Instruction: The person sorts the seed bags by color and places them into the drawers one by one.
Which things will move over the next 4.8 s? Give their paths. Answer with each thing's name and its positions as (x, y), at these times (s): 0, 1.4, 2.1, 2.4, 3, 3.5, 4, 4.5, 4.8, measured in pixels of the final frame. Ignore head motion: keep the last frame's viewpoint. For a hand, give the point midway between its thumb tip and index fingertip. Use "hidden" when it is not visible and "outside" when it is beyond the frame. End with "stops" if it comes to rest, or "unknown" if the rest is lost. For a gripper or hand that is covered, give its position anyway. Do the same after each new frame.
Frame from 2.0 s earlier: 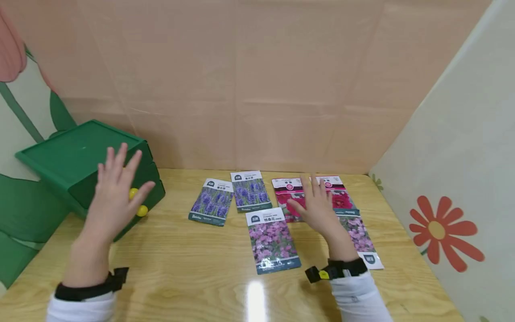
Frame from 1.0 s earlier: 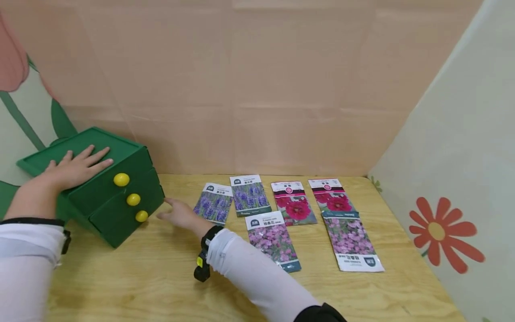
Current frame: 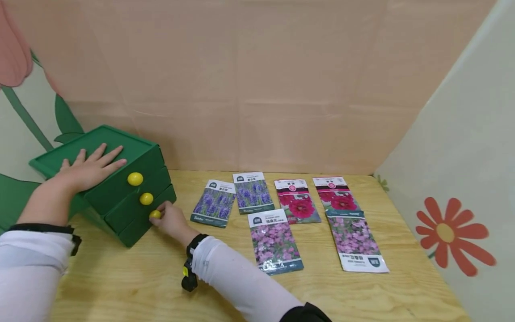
green drawer with yellow knob: (148, 218) (162, 226) stops
right hand: (168, 216) (205, 236) (209, 241) (208, 242) (209, 239) (247, 190) (262, 182) (266, 188) (267, 190)

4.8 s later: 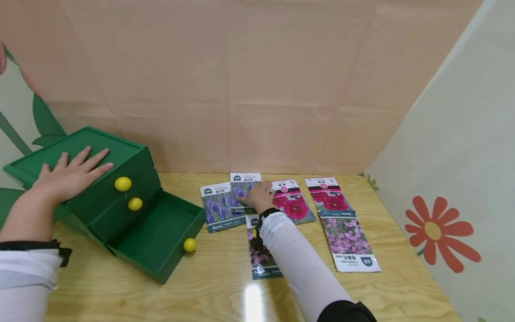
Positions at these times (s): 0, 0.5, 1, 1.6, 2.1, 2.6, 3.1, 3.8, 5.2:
purple lavender seed packet: (244, 191) (244, 193) (245, 194) (242, 189) (249, 181) (250, 184) (249, 206) (240, 219) (233, 223)
right hand: (261, 191) (261, 194) (265, 194) (262, 192) (269, 180) (273, 183) (271, 203) (267, 219) (260, 221)

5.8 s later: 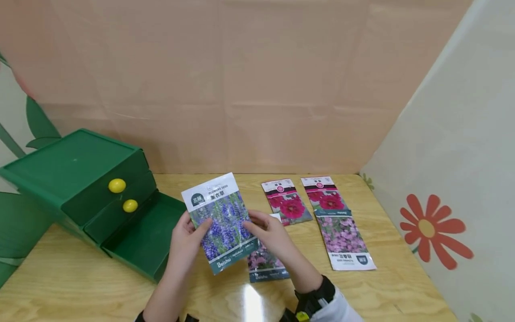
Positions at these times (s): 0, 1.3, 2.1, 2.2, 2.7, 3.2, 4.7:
purple lavender seed packet: (221, 223) (166, 217) (173, 220) (169, 219) (154, 223) (152, 227) (151, 227)
purple lavender seed packet: (210, 212) (210, 212) (220, 205) (220, 204) (221, 204) (220, 203) (230, 186)
left hand: (219, 211) (163, 222) (171, 225) (168, 225) (150, 232) (152, 233) (146, 215)
right hand: (257, 216) (240, 199) (240, 203) (240, 203) (240, 203) (241, 203) (249, 189)

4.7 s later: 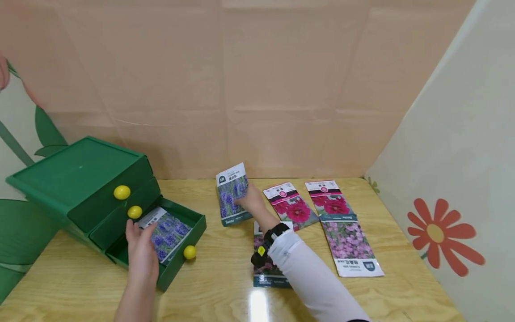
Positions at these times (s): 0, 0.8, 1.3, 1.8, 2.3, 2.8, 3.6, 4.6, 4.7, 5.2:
purple lavender seed packet: (234, 194) (235, 186) (228, 219) (226, 235) (226, 235) (227, 236) (222, 238) (173, 238) (167, 237) (163, 234)
left hand: (150, 221) (180, 202) (197, 206) (209, 212) (213, 215) (220, 222) (216, 223) (166, 233) (161, 233) (155, 232)
right hand: (252, 194) (257, 188) (251, 220) (249, 233) (250, 235) (249, 234) (246, 235) (225, 258) (219, 260) (205, 254)

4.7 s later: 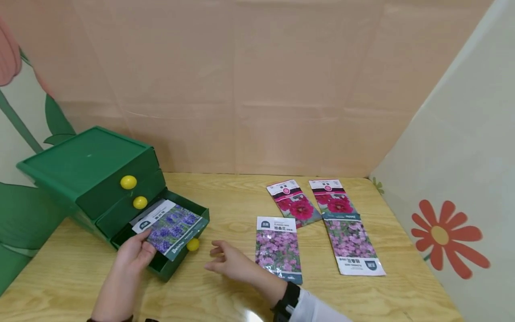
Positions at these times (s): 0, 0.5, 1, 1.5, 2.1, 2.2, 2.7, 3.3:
left hand: (165, 225) (159, 224) (154, 227) (157, 216) (159, 218) (163, 215) (124, 169) unknown
right hand: (221, 253) (208, 247) stops

